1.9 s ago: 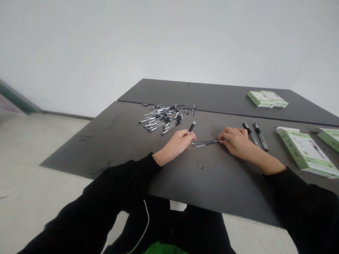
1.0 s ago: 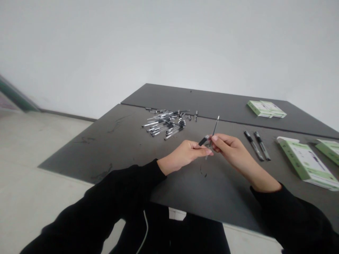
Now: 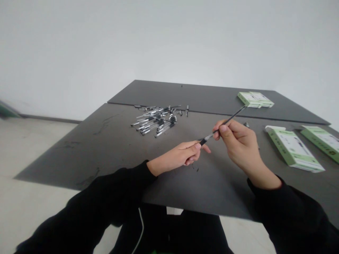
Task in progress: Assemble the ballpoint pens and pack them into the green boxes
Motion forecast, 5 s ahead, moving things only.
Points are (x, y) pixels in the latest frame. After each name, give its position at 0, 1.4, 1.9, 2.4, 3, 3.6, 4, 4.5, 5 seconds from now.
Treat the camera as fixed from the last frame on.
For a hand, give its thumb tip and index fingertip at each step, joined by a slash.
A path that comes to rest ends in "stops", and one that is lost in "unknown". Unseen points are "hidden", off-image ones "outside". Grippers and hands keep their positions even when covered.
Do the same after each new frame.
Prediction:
clear pen barrel with black grip: (200, 144) (154, 121) (161, 128) (163, 131) (165, 131) (168, 128) (185, 127) (192, 135) (193, 138)
clear pen cap with black clip: hidden hidden (168, 135) (165, 143) (165, 145) hidden hidden hidden hidden
small silver pen tip: hidden hidden hidden (189, 112) (188, 114) (194, 119) (201, 120) (208, 122) (202, 128)
left hand: (203, 143)/(210, 154) (161, 121)/(160, 127) (170, 124)/(169, 136) (170, 130)/(168, 143) (171, 130)/(168, 144) (174, 128)/(173, 137) (190, 128)/(191, 137) (195, 137)/(195, 148) (196, 138)/(196, 149)
right hand: (218, 127)/(212, 132) (190, 105)/(188, 106) (169, 128)/(168, 129) (191, 110)/(186, 110) (190, 112)/(188, 115) (196, 118)/(195, 120) (203, 120)/(201, 123) (208, 119)/(206, 118) (202, 125)/(200, 126)

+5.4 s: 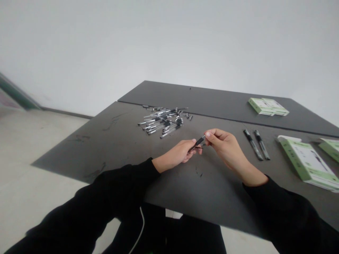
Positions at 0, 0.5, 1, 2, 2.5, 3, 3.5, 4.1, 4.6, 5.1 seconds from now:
clear pen barrel with black grip: (197, 143) (199, 141) (199, 142) (199, 143) (198, 142) (199, 142) (199, 140) (196, 143) (198, 143) (191, 132)
small silver pen tip: (205, 136) (207, 135) (208, 136) (208, 140) (207, 137) (207, 138) (209, 133) (204, 131) (209, 137) (198, 124)
left hand: (198, 139)/(201, 152) (200, 138)/(197, 145) (200, 139)/(197, 146) (199, 140)/(197, 147) (199, 139)/(196, 147) (200, 139)/(196, 147) (199, 134)/(194, 144) (199, 134)/(198, 150) (199, 145)/(201, 146) (192, 134)/(192, 141)
right hand: (205, 132)/(205, 137) (207, 131)/(206, 134) (208, 134)/(206, 134) (204, 136)/(209, 141) (208, 136)/(207, 136) (206, 135)/(208, 139) (211, 132)/(210, 135) (199, 141)/(197, 143) (222, 129)/(221, 134) (214, 128)/(223, 138)

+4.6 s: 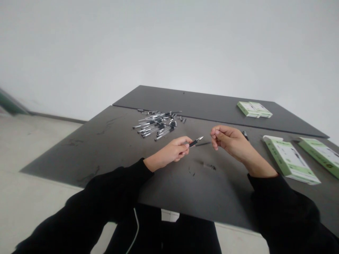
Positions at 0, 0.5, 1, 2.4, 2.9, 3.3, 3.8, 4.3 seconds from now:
clear pen barrel with black grip: (191, 145) (185, 136) (187, 142) (194, 152) (195, 154) (195, 150) (192, 147) (186, 145)
clear pen cap with black clip: (209, 167) (209, 167) (209, 167) (210, 148) (203, 153) (202, 148) (199, 143) (191, 141)
small silver pen tip: (201, 138) (190, 126) (195, 131) (203, 149) hidden hidden hidden hidden
left hand: (191, 146)/(193, 147) (185, 136)/(185, 143) (188, 141)/(187, 148) (195, 155)/(192, 160) (196, 156)/(197, 161) (198, 153)/(200, 157) (197, 145)/(192, 155) (191, 141)/(186, 151)
right hand: (211, 131)/(211, 135) (205, 130)/(213, 139) (233, 217)/(231, 194) (210, 148)/(211, 148) (202, 151)/(205, 153) (200, 147)/(201, 147) (199, 146)/(201, 139) (196, 149)/(189, 140)

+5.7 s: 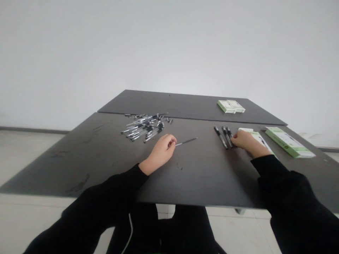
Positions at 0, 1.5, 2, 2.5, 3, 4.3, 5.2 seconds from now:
thin ink refill: (186, 142) (190, 132) (193, 129) (200, 123) (192, 117) hidden hidden
clear pen barrel with black grip: hidden (153, 135) (161, 134) (170, 136) (175, 131) (126, 69) (112, 62)
left hand: (173, 143)/(176, 145) (156, 138)/(153, 136) (156, 136)/(157, 138) (166, 138)/(168, 142) (175, 133)/(177, 135) (127, 75)/(131, 79) (116, 68)/(120, 73)
right hand: (233, 140)/(234, 145) (184, 128)/(187, 135) (188, 125)/(188, 133) (198, 119)/(194, 126) (184, 118)/(181, 124) (166, 110)/(161, 111) (140, 117)/(137, 120)

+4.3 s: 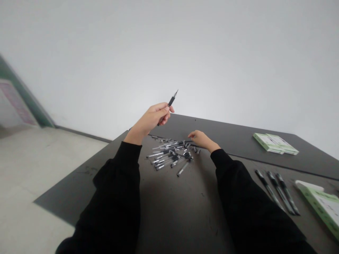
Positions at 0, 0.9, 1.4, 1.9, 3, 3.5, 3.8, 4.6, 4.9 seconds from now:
clear pen barrel with black grip: (169, 104) (160, 98) (211, 129) (221, 138) (217, 133) (218, 134) (219, 129) (215, 133) (216, 131)
small silver pen tip: hidden hidden (235, 119) (246, 124) (231, 127) (241, 124) (241, 121) (234, 124) (233, 125)
left hand: (169, 109)/(172, 113) (161, 103)/(164, 107) (211, 132)/(213, 138) (224, 142)/(223, 148) (218, 130)/(219, 142) (213, 126)/(217, 140) (215, 126)/(212, 134) (217, 130)/(214, 134) (216, 131)/(212, 134)
right hand: (194, 138)/(188, 139) (166, 141)/(163, 144) (235, 117)/(233, 115) (248, 121)/(243, 120) (233, 124)/(229, 126) (241, 119)/(239, 124) (243, 117)/(239, 121) (235, 121)/(233, 125) (235, 121)/(232, 125)

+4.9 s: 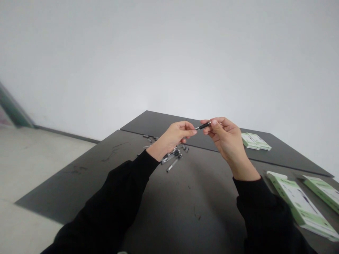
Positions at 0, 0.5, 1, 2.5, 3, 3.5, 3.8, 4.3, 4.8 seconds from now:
clear pen barrel with black grip: (198, 128) (197, 130) (196, 129) (187, 131) (189, 133) (189, 132) (190, 132) (191, 134) (209, 132)
small silver pen tip: (210, 123) (209, 125) (207, 126) (200, 128) (201, 132) (200, 129) (201, 130) hidden hidden
clear pen cap with black clip: hidden hidden hidden (208, 135) (211, 129) (209, 130) (207, 130) (203, 132) (224, 125)
left hand: (198, 129)/(195, 131) (198, 130)/(198, 136) (195, 131)/(195, 138) (186, 131)/(185, 139) (188, 134)/(186, 142) (188, 134)/(186, 142) (189, 134)/(186, 142) (190, 135)/(187, 143) (204, 134)/(204, 144)
right hand: (211, 120)/(211, 123) (210, 120)/(209, 124) (207, 121)/(206, 125) (206, 136)/(204, 136) (207, 130)/(209, 128) (208, 130)/(209, 128) (208, 129)/(209, 128) (202, 132)/(204, 132) (211, 130)/(207, 128)

